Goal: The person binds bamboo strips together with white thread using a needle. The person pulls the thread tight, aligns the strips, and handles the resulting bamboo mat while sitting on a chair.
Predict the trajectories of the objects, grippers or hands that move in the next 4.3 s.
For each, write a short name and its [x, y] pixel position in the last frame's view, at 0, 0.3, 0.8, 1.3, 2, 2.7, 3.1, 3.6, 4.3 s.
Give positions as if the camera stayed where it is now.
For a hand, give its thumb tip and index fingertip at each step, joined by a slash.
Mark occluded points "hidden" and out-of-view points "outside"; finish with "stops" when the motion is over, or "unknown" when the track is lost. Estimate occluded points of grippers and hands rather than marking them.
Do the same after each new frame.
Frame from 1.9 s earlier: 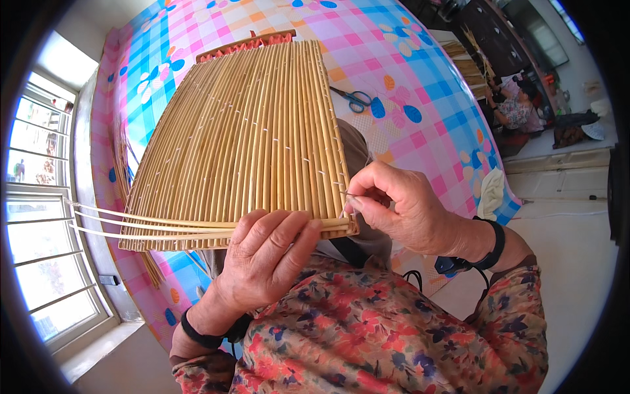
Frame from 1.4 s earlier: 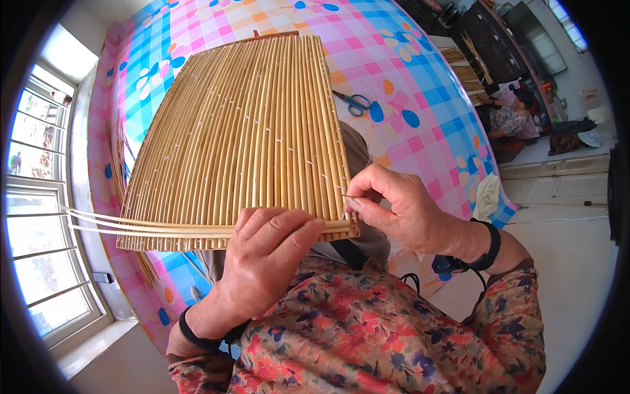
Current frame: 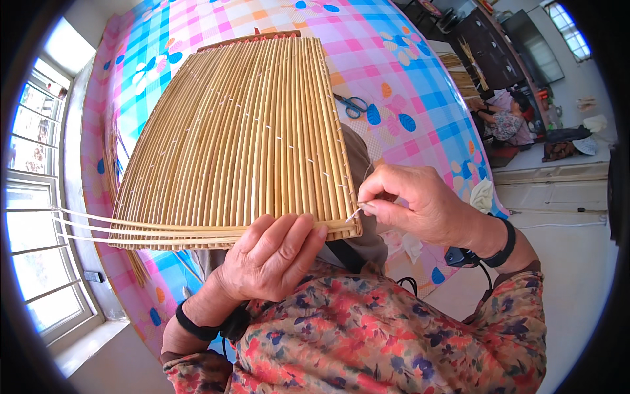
bamboo mat: [248, 134] [251, 134] [254, 135] [252, 139] [254, 138] [249, 139] [240, 139] [236, 141] [233, 142]
bunch of long bamboo strips: [202, 234] [204, 239] [207, 246] [210, 248] [211, 249] [209, 248] [204, 239] [202, 232] [201, 232]
needle with white thread: [358, 209] [351, 212] [348, 232] [350, 239] [350, 241] hidden hidden hidden hidden
left hand: [304, 247]/[318, 223] [305, 254]/[315, 230] [304, 263]/[315, 243] [306, 269]/[317, 248] [307, 268]/[319, 247] [308, 266]/[321, 243] [305, 255]/[320, 233] [306, 246]/[319, 225] [306, 245]/[319, 225]
right hand: [367, 204]/[367, 199] [388, 189]/[381, 180] [376, 235]/[360, 227] [378, 238]/[362, 232] [393, 237]/[372, 233] [383, 250]/[378, 236] [393, 223]/[380, 214] [385, 218]/[384, 209] [373, 217]/[372, 208]

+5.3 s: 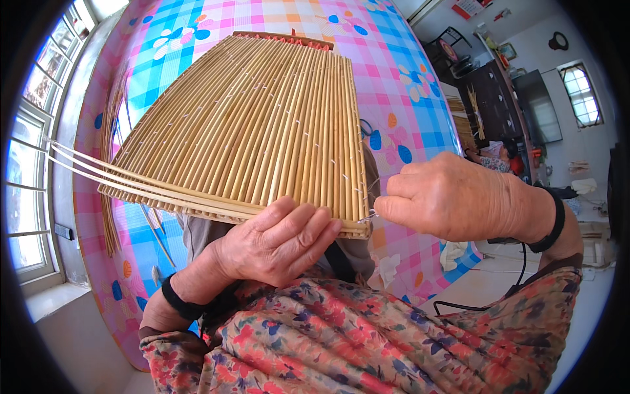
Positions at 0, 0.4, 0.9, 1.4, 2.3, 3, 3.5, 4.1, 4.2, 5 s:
bamboo mat: [262, 128] [259, 128] [260, 129] [256, 128] [302, 82] [279, 63] [235, 57] [326, 88] [327, 97] [313, 128]
bunch of long bamboo strips: [205, 203] [205, 203] [207, 203] [206, 201] [216, 139] [247, 69] [224, 54] [250, 166] [251, 184] [258, 209]
needle with white thread: [372, 214] [368, 218] [365, 223] hidden hidden hidden [398, 119] [401, 164] [401, 171] [400, 229]
left hand: [307, 244]/[330, 219] [307, 245]/[328, 224] [307, 245]/[328, 225] [307, 247]/[330, 222] [333, 168]/[376, 135] [375, 76]/[413, 49] [354, 30]/outside [340, 165]/[371, 137] [338, 185]/[366, 160] [332, 234]/[355, 213]
right hand: [407, 216]/[408, 210] [401, 224]/[401, 217] [394, 225]/[394, 220] [369, 228]/[368, 223] [441, 163]/[446, 152] [394, 85]/[378, 82] [410, 173]/[412, 179] [387, 174]/[383, 151] [365, 196]/[357, 173] [418, 223]/[407, 237]

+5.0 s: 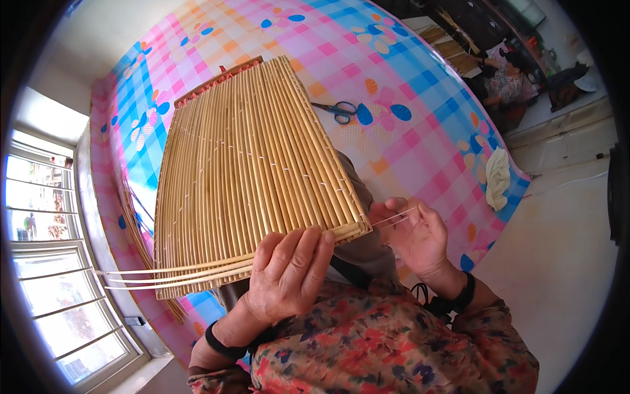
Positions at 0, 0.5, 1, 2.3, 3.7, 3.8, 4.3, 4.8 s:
bunch of long bamboo strips: [231, 267] [235, 269] [241, 269] [245, 271] [248, 283] [245, 278] [243, 269] [233, 268]
needle with white thread: [396, 216] [389, 242] [387, 253] [378, 265] [371, 267] [369, 265] [361, 263] [353, 266]
left hand: [315, 256]/[324, 231] [315, 267]/[323, 249] [319, 271]/[323, 256] [268, 284]/[272, 264] [238, 303]/[235, 283] [233, 298]/[232, 277] [228, 282]/[232, 264] [247, 273]/[249, 258]
right hand: [416, 201]/[406, 223] [399, 228]/[393, 255] [390, 243]/[387, 264] [373, 269]/[372, 264] [367, 274]/[368, 264] [366, 273]/[367, 263] [358, 272]/[360, 262] [352, 273]/[359, 265]

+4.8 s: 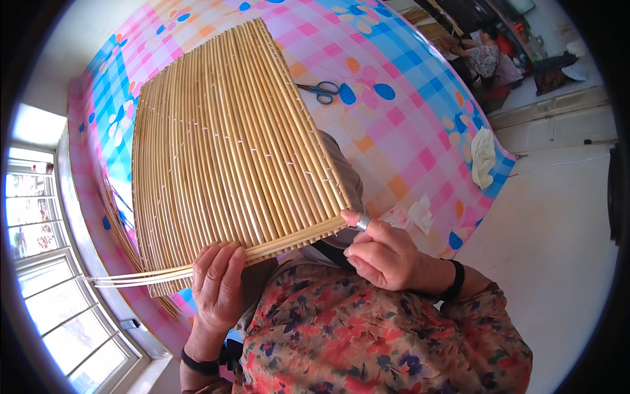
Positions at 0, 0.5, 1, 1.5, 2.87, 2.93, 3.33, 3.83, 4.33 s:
bamboo mat: [226, 153] [218, 163] [214, 157] [218, 145] [205, 165] [204, 163] [214, 160] [200, 168] [200, 166]
bunch of long bamboo strips: [224, 262] [213, 259] [221, 255] [194, 256] [192, 272] stops
needle with white thread: [348, 250] [356, 225] hidden hidden hidden hidden hidden hidden hidden
left hand: [239, 265]/[239, 250] [249, 260]/[256, 245] [243, 253]/[250, 238] [217, 250]/[235, 236] [240, 258]/[249, 243] [241, 259]/[250, 243] [232, 264]/[239, 249] [239, 263]/[246, 249] [265, 258]/[275, 240]
right hand: [347, 257]/[354, 249] [354, 230]/[356, 226] [338, 234]/[339, 222] [293, 242]/[280, 224] [317, 237]/[300, 219] [315, 235]/[300, 217] [296, 234]/[288, 223] [311, 232]/[299, 224] [312, 231]/[304, 226]

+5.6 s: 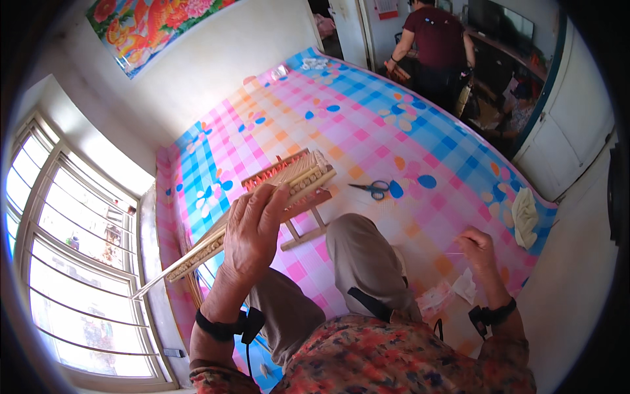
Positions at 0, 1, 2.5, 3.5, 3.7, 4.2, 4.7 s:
bamboo mat: [271, 202] [252, 166] [259, 159] [234, 158] stops
bunch of long bamboo strips: [224, 230] [197, 207] [188, 215] [157, 244] [159, 243] stops
needle with white thread: [453, 252] [471, 186] hidden hidden hidden hidden hidden
left hand: [277, 217]/[283, 187] [254, 173]/[256, 144] [236, 173]/[238, 143] [208, 174]/[208, 139] [211, 174]/[211, 140] stops
right hand: [450, 243]/[450, 242] [536, 212]/[534, 215] [303, 163]/[298, 151] [265, 158]/[248, 132] [267, 156]/[249, 129] [269, 154]/[252, 132] [262, 150]/[251, 132]

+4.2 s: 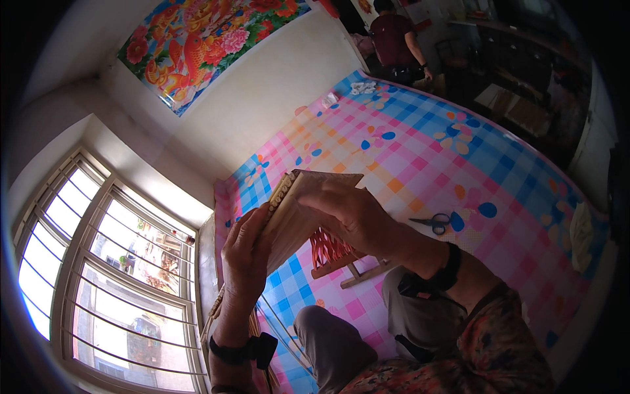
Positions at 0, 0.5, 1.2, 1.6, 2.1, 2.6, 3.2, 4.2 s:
bamboo mat: [290, 219] [289, 220] [326, 263] [339, 278] [332, 280] [330, 280] [327, 282] [323, 284]
bunch of long bamboo strips: [217, 303] [216, 302] [301, 320] [320, 342] [312, 340] [309, 339] [306, 339] [304, 339]
left hand: [266, 235]/[263, 205] [266, 235]/[263, 205] [349, 307]/[352, 286] [372, 337]/[377, 321] [361, 334]/[363, 319] [357, 331]/[361, 316] [356, 333]/[360, 318] [352, 334]/[355, 318]
right hand: [320, 217]/[301, 197] [312, 217]/[299, 199] [397, 296]/[384, 281] [415, 323]/[405, 314] [419, 323]/[407, 313] [418, 317]/[407, 306] [415, 320]/[406, 310] [404, 323]/[393, 314]

